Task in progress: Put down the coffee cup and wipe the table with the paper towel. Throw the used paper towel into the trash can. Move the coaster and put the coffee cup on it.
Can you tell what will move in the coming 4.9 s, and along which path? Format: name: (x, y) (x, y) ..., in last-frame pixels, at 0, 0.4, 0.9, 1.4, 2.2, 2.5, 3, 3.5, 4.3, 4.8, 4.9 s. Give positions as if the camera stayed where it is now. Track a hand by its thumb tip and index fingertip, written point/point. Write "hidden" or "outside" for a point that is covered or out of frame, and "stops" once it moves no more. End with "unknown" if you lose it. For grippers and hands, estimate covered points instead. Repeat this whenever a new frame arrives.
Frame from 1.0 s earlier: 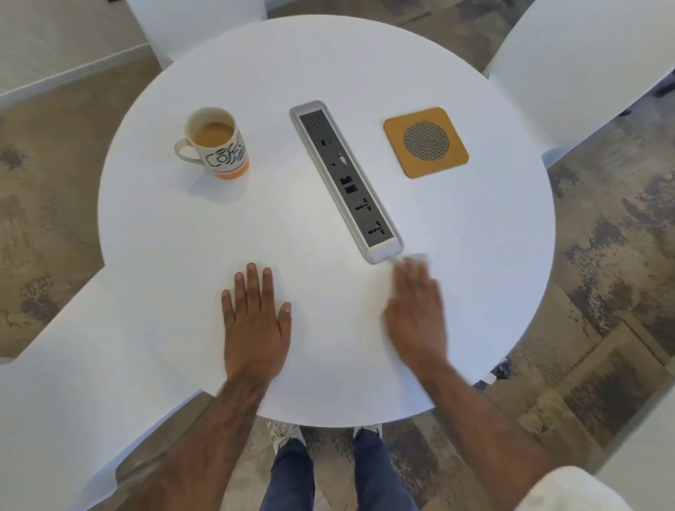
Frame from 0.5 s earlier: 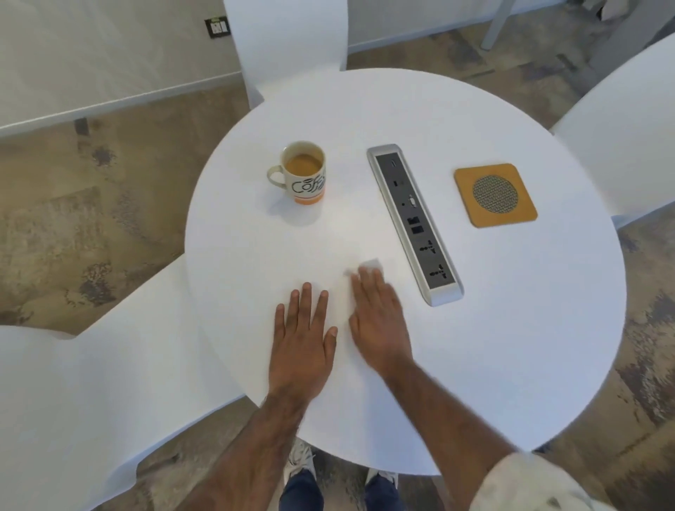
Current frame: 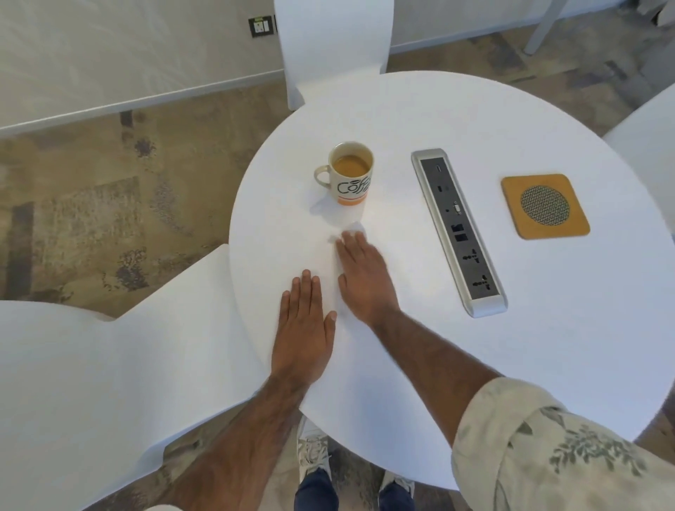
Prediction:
white paper towel: (351, 231) (354, 312) (451, 295) (590, 335) (624, 494) (609, 474) (589, 453) stops
left hand: (325, 310)/(311, 279) (343, 309)/(357, 285) (436, 294)/(448, 286) (604, 353)/(611, 341) (626, 500)/(630, 502) (604, 467)/(597, 456) (609, 454)/(604, 444) outside (505, 318)/(503, 300) (534, 228)/(510, 218) (530, 224)/(503, 207)
right hand: (345, 282)/(339, 248) (373, 330)/(354, 303) (480, 297)/(465, 297) (613, 347)/(609, 329) (645, 510)/outside (647, 492)/(658, 496) outside/(667, 506) outside (548, 350)/(548, 341) (596, 255)/(596, 250) (593, 242)/(595, 237)

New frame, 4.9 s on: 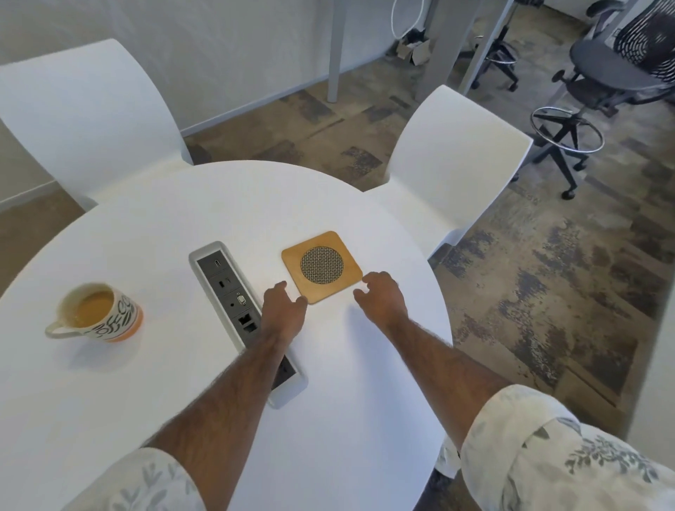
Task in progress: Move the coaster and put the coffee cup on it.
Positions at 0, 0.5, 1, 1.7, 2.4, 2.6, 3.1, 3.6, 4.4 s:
square wooden coaster with mesh center: (322, 266) (320, 265) (318, 281) (179, 382) (174, 381) (177, 381) (182, 384) stops
white and orange coffee cup: (101, 313) (101, 313) (101, 313) (101, 313) (101, 313) (101, 313) (99, 312) (100, 313) (119, 380)
left hand: (301, 295)/(282, 283) (312, 289)/(290, 283) (292, 299)/(283, 283) (131, 428)/(117, 400) (112, 439)/(115, 409) (93, 411)/(82, 398) (60, 338)/(58, 325) (61, 327)/(62, 332) (78, 395)/(87, 397)
right hand: (358, 290)/(364, 281) (340, 271)/(355, 271) (350, 289)/(350, 279) (209, 382)/(206, 371) (197, 385)/(201, 372) (182, 363)/(194, 347) (102, 345)/(110, 292) (91, 342)/(105, 298) (96, 421)/(115, 360)

